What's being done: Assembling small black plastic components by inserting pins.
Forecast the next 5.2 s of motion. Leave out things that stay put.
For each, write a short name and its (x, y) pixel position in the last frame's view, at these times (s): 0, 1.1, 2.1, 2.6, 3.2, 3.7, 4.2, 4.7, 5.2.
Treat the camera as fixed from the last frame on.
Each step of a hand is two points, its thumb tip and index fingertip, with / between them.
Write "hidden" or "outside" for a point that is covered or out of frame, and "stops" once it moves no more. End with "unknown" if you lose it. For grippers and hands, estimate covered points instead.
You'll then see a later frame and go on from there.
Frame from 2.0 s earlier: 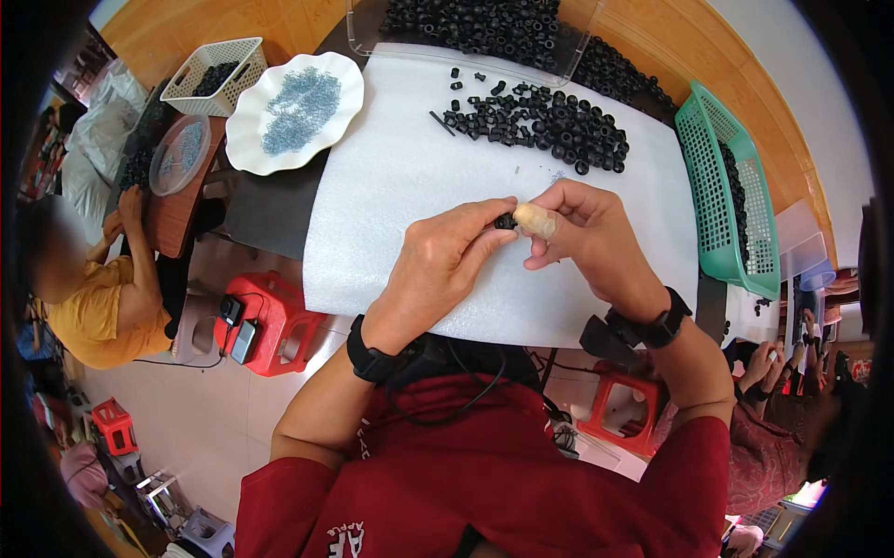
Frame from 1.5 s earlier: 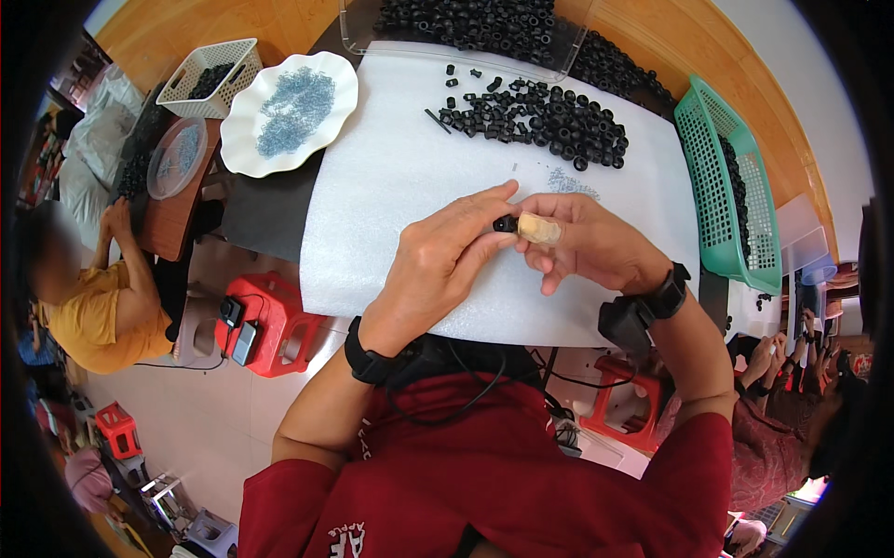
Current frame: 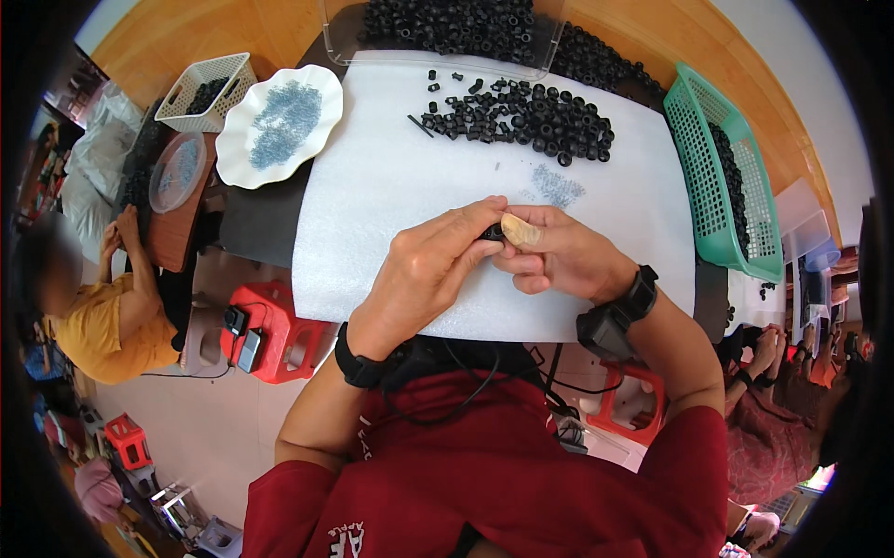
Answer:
black plastic ring component: (493, 232) (530, 111) (517, 119) (516, 121) (516, 126) (517, 126) (518, 123) (520, 129) (533, 150)
left hand: (489, 245)/(503, 204) (526, 126)/(536, 97) (514, 134)/(519, 108) (514, 137)/(518, 109) (520, 145)/(521, 117) (520, 143)/(522, 116) (520, 140)/(524, 117) (522, 146)/(525, 122) (530, 163)/(548, 134)
right hand: (514, 217)/(488, 236) (561, 97)/(545, 133) (543, 124)/(533, 105) (546, 127)/(539, 113) (547, 136)/(534, 121) (555, 123)/(541, 111) (548, 128)/(537, 115) (549, 134)/(537, 119) (556, 147)/(521, 153)

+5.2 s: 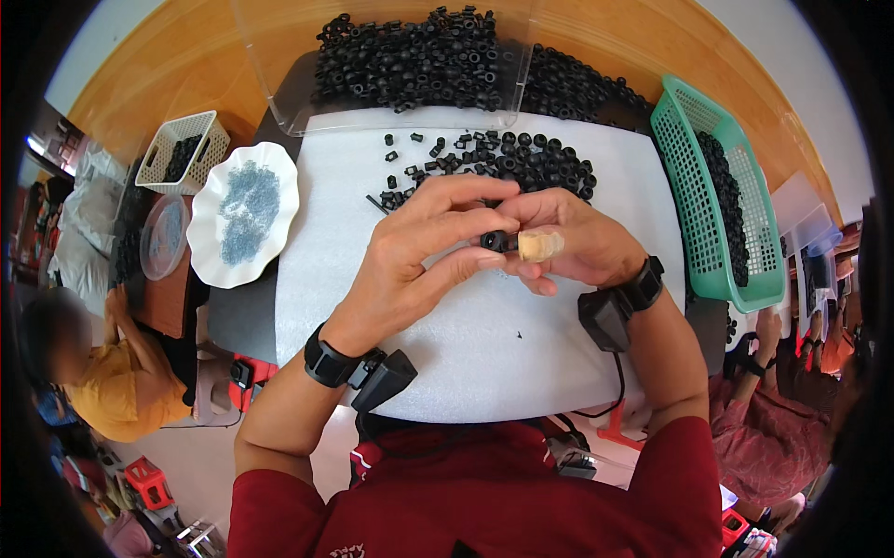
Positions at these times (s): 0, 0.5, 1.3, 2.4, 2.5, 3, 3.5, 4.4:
black plastic ring component: (494, 241) (486, 241) (479, 215) (481, 213) (484, 212) (478, 204) (477, 197) (473, 195)
left hand: (492, 257)/(510, 221) (487, 256)/(502, 219) (479, 232)/(488, 197) (481, 234)/(491, 184) (482, 234)/(490, 188) (478, 221)/(483, 188) stops
right hand: (518, 240)/(484, 239) (506, 240)/(472, 238) (503, 194)/(480, 216) (509, 187)/(478, 224) (513, 189)/(472, 222) (514, 182)/(491, 200) (515, 193)/(501, 179) (507, 196)/(494, 180)

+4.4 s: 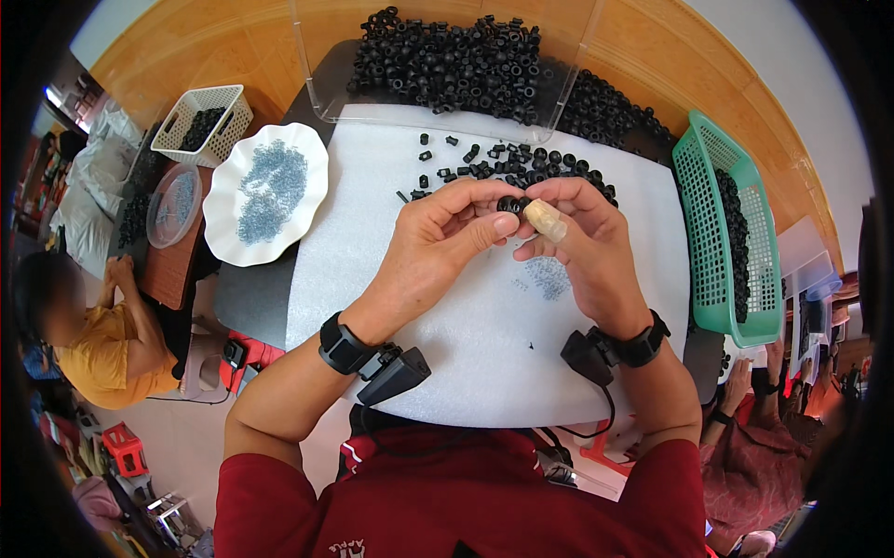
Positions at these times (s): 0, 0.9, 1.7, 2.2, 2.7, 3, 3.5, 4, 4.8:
black plastic ring component: (508, 205) (511, 210) (518, 224) (517, 231) (520, 233) (516, 233) (516, 219) hidden hidden
left hand: (511, 225)/(517, 195) (511, 233)/(518, 201) (515, 244)/(528, 210) (512, 247)/(525, 217) (518, 246)/(535, 206) (514, 242)/(533, 202) (509, 234)/(527, 191) (494, 210)/(502, 176) (491, 207)/(499, 189)
right hand: (542, 211)/(530, 193) (539, 224)/(532, 204) (550, 215)/(523, 225) (544, 222)/(513, 238) (544, 223)/(512, 236) (535, 224)/(510, 237) (547, 212)/(518, 219) (762, 161)/(744, 137) (570, 241)/(564, 223)

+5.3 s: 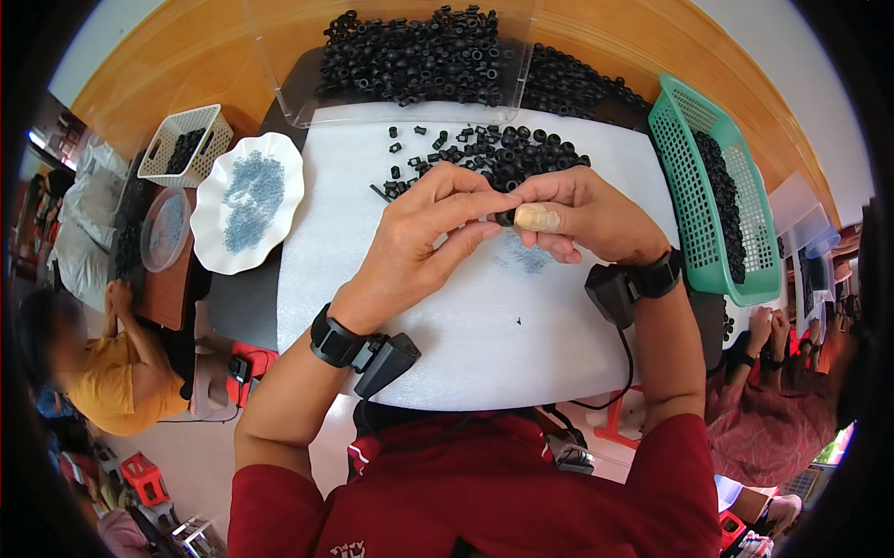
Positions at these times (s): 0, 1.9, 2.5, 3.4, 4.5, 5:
black plastic ring component: (506, 216) (482, 204) (471, 213) (479, 197) (403, 145) (448, 173)
small black plastic insert: hidden hidden hidden hidden (490, 208) (486, 187)
left hand: (488, 233)/(512, 204) (479, 220)/(479, 198) (481, 225)/(482, 205) (476, 205)/(475, 190) (408, 149)/(408, 140) (447, 179)/(448, 167)
right hand: (522, 212)/(506, 225) (507, 205)/(503, 193) (491, 205)/(502, 206) (500, 190)/(496, 208) (501, 215)/(490, 203) (501, 199)/(494, 188)

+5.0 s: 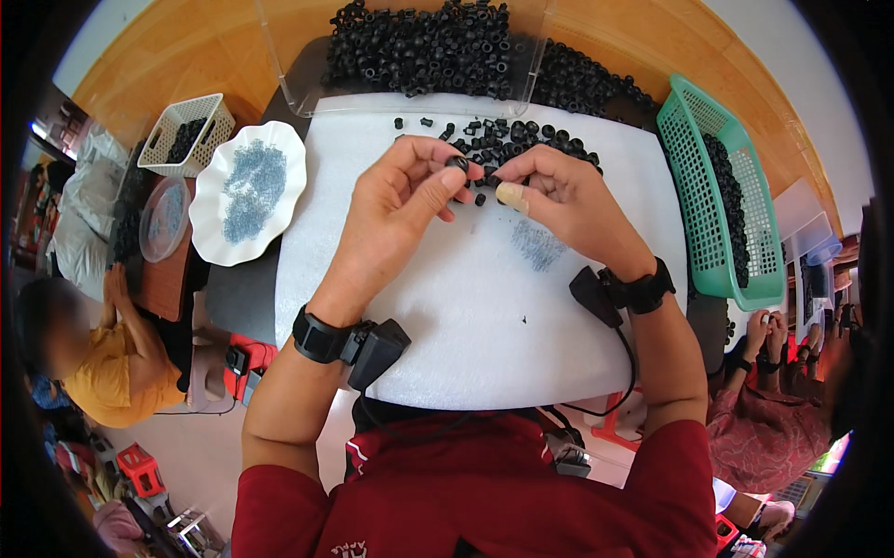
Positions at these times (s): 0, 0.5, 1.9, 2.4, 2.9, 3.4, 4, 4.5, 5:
black plastic ring component: (457, 165) (469, 175) (480, 186) (483, 188) (484, 195) (489, 213) (488, 232) (488, 224) (481, 204)
left hand: (454, 172)/(456, 159) (470, 180)/(474, 168) (481, 191)/(485, 179) (483, 198)/(485, 187) (487, 206)/(486, 193) (487, 223)/(484, 211) (489, 250)/(489, 227) (488, 243)/(489, 221) (484, 220)/(486, 200)
right hand: (508, 194)/(502, 183) (513, 175)/(497, 167) (518, 185)/(500, 166) (517, 190)/(503, 170) (519, 199)/(501, 181) (516, 212)/(502, 197) (511, 221)/(495, 249) (511, 206)/(489, 229) (506, 210)/(496, 188)

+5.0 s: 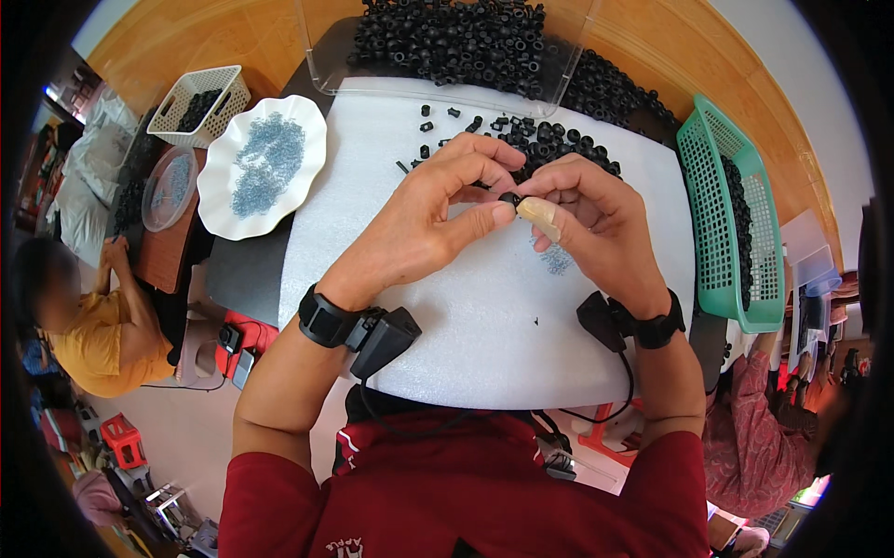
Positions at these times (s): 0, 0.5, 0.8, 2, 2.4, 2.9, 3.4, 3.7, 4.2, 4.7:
black plastic ring component: (510, 201) (512, 200) (511, 203) (524, 196) (524, 203) (522, 203) (521, 181) (749, 124) hidden hidden
black plastic ring component: hidden hidden hidden hidden hidden hidden hidden (566, 208) (561, 208) (553, 194)
left hand: (512, 217)/(514, 197) (513, 213)/(513, 195) (509, 216)/(513, 197) (519, 215)/(534, 179) (521, 221)/(538, 184) (522, 217)/(538, 175) (509, 199)/(524, 152) (499, 181)/(508, 131) (478, 155)/(479, 119) (506, 197)/(515, 174)
right hand: (535, 209)/(527, 186) (540, 201)/(533, 184) (536, 209)/(533, 197) (563, 190)/(528, 206) (560, 200)/(525, 205) (552, 198)/(515, 197) (545, 169)/(520, 183) (759, 133)/(734, 106) (570, 213)/(564, 201) (561, 203)/(546, 185)

